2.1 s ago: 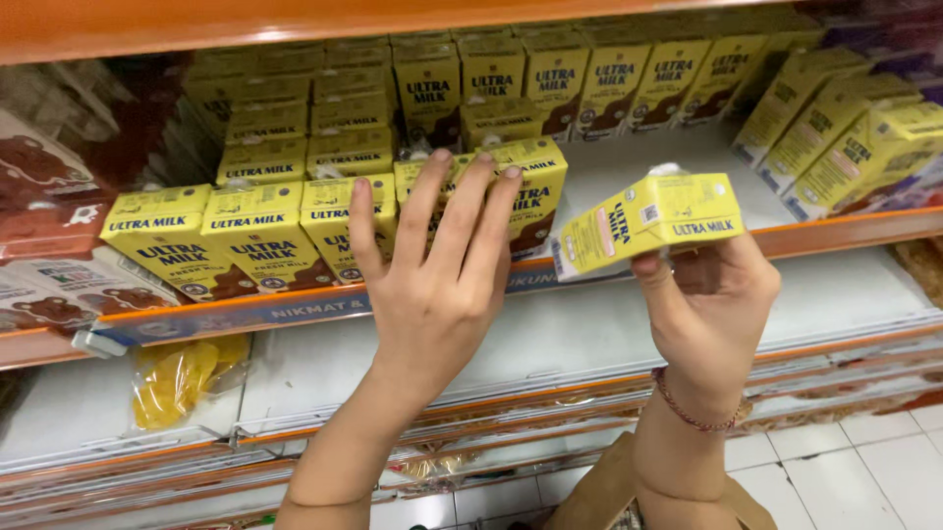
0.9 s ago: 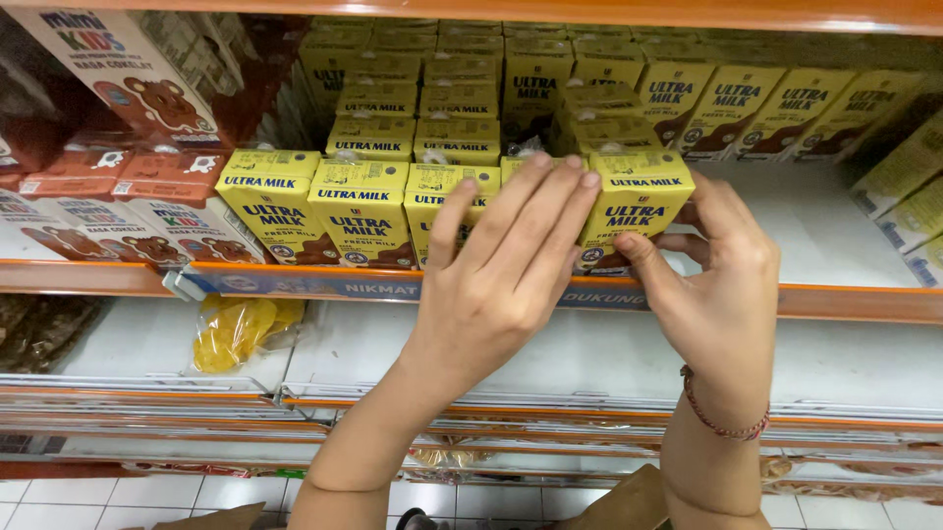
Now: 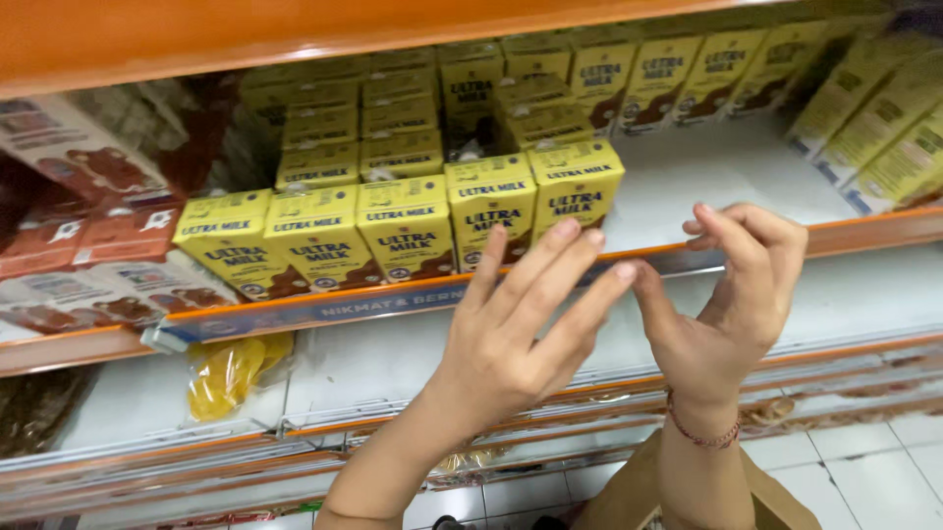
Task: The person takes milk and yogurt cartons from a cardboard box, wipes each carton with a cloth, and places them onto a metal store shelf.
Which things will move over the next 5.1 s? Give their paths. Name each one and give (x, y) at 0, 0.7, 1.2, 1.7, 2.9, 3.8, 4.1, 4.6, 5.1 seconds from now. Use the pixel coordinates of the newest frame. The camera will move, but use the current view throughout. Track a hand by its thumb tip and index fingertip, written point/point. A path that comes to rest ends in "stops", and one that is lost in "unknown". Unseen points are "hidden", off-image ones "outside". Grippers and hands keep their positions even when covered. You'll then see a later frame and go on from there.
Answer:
left hand: (586, 304)/(620, 267) outside/(796, 523) (654, 526)/(654, 519) (611, 512)/(609, 490) outside outside outside outside outside
right hand: (632, 255)/(702, 212) outside/(777, 529) outside outside/(688, 525) outside outside outside outside outside

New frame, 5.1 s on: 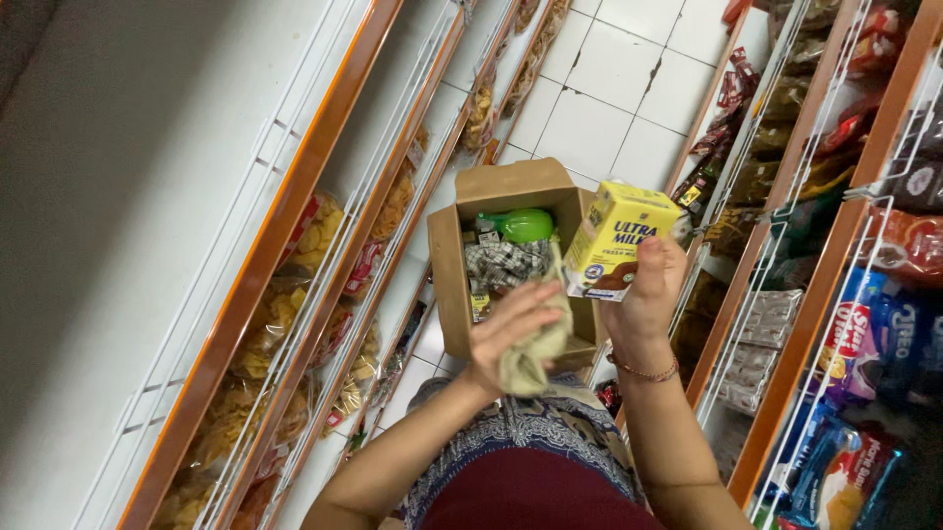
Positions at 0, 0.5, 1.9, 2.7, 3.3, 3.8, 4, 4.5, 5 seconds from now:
yellow Ultra Milk carton: (616, 243) (567, 263) (664, 225) (673, 250) (649, 257) (635, 249) (623, 224) (592, 278) (558, 339)
pale green cloth: (533, 342) (531, 276) (587, 296) (538, 268) (562, 241) hidden hidden hidden hidden
black and white checked cloth: (504, 264) (504, 264) (504, 264) (504, 264) (515, 239) (580, 214) (600, 220) (561, 240) (540, 283)
left hand: (565, 362)/(565, 303) (587, 301)/(552, 228) (627, 337)/(645, 286) (564, 264)/(558, 262) (517, 249)/(509, 226) (569, 242)/(554, 190) (615, 290)/(599, 204) (595, 301)/(598, 254) (542, 323)/(555, 274)
right hand: (656, 235)/(618, 220) (567, 260)/(551, 244) (694, 254)/(645, 207) (670, 250)/(681, 226) (662, 254)/(652, 237) (641, 242)/(630, 227) (627, 244)/(616, 219) (584, 292)/(562, 262) (579, 297)/(556, 263)

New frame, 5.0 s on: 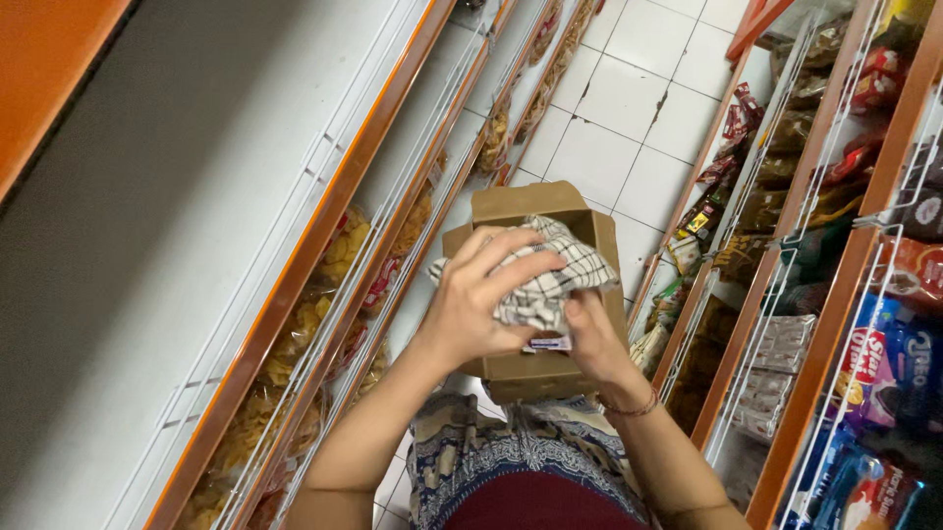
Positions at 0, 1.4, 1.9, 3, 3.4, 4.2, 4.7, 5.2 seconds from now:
yellow Ultra Milk carton: (551, 339) (576, 268) (602, 256) (520, 241) (176, 349) outside outside outside
black and white checked cloth: (538, 275) (522, 249) (523, 270) (545, 262) stops
left hand: (537, 314)/(552, 265) (508, 275)/(501, 233) (525, 282)/(513, 248) (499, 304)/(480, 240) (137, 506)/outside outside outside outside
right hand: (574, 297)/(552, 265) (612, 280)/(573, 234) (552, 262)/(633, 243) (522, 278)/(540, 193) (218, 385)/(165, 241) outside outside outside

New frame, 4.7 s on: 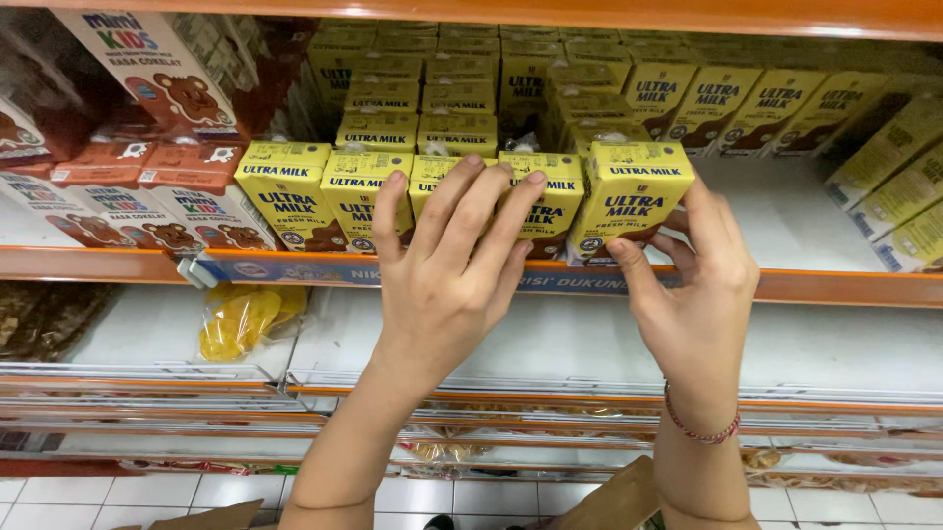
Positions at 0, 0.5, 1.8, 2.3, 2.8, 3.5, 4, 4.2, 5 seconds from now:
yellow Ultra Milk carton: (628, 200) (621, 204) (599, 215) (538, 248) stops
left hand: (518, 238)/(533, 178) (527, 243)/(534, 189) (522, 244)/(549, 198) (716, 460)/(744, 425) outside outside outside outside outside
right hand: (613, 237)/(661, 162) (607, 234)/(653, 154) (595, 260)/(598, 179) (766, 405)/(834, 389) outside outside outside outside outside

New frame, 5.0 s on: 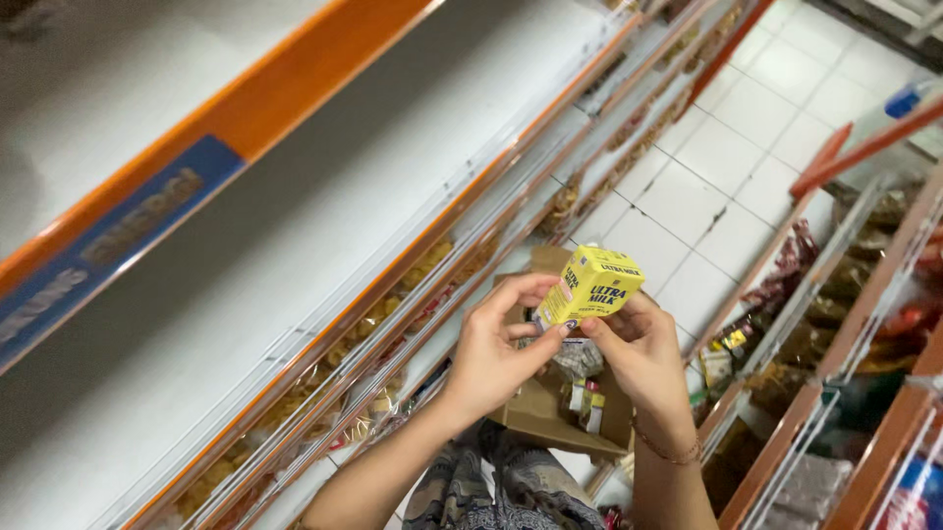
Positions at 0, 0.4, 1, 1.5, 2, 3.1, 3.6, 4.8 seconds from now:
yellow Ultra Milk carton: (588, 290) (346, 252) outside outside outside hidden hidden hidden
yellow Ultra Milk carton: (576, 396) (576, 396) (576, 396) (576, 396) (576, 396) (576, 396) (552, 361) (605, 363)
left hand: (563, 335)/(561, 281) (125, 368)/(51, 365) outside outside outside (497, 394)/(502, 377) (550, 379)/(552, 359) (587, 328)/(584, 318)
right hand: (586, 320)/(585, 292) (366, 293)/(387, 168) outside outside outside (585, 362)/(598, 343) (585, 355)/(593, 343) (591, 363)/(601, 349)

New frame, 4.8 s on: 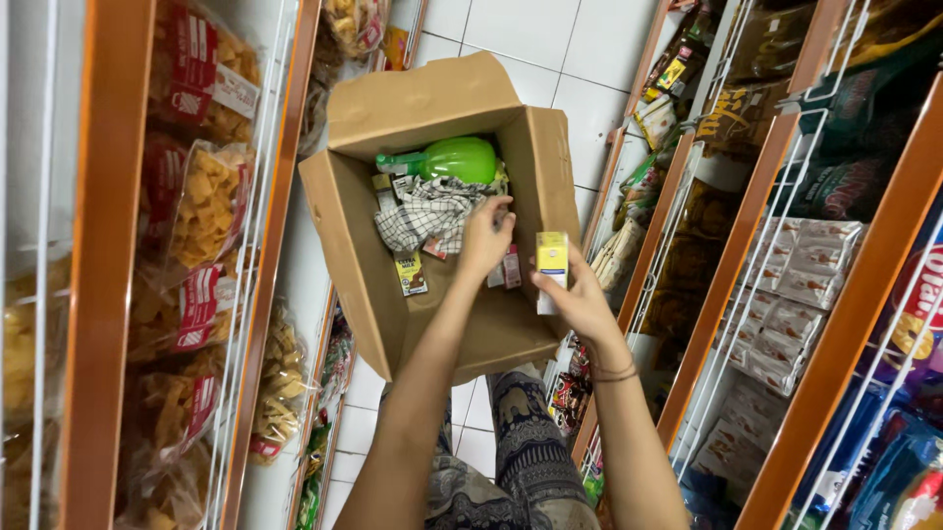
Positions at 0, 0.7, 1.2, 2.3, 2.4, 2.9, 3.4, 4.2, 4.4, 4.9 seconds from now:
yellow Ultra Milk carton: (551, 269) (565, 294) (524, 299) (501, 392) (520, 399) outside (555, 513) outside (612, 403) (624, 325)
pale green cloth: (498, 188) (488, 214) (480, 339) outside outside outside outside outside outside (490, 266)
black and white checked cloth: (427, 215) (404, 218) (398, 379) outside stops
left hand: (515, 213)/(508, 199) (485, 243)/(472, 225) (513, 343)/(463, 270) outside outside outside outside outside outside/(500, 485) (488, 244)/(441, 239)
right hand: (533, 276)/(542, 244) (584, 286)/(560, 273) (545, 292)/(512, 276) (558, 496)/(482, 384) (593, 465)/(494, 378) outside/(463, 512) outside/(560, 476) outside/(451, 433) (693, 449)/(584, 308) (666, 331)/(618, 286)

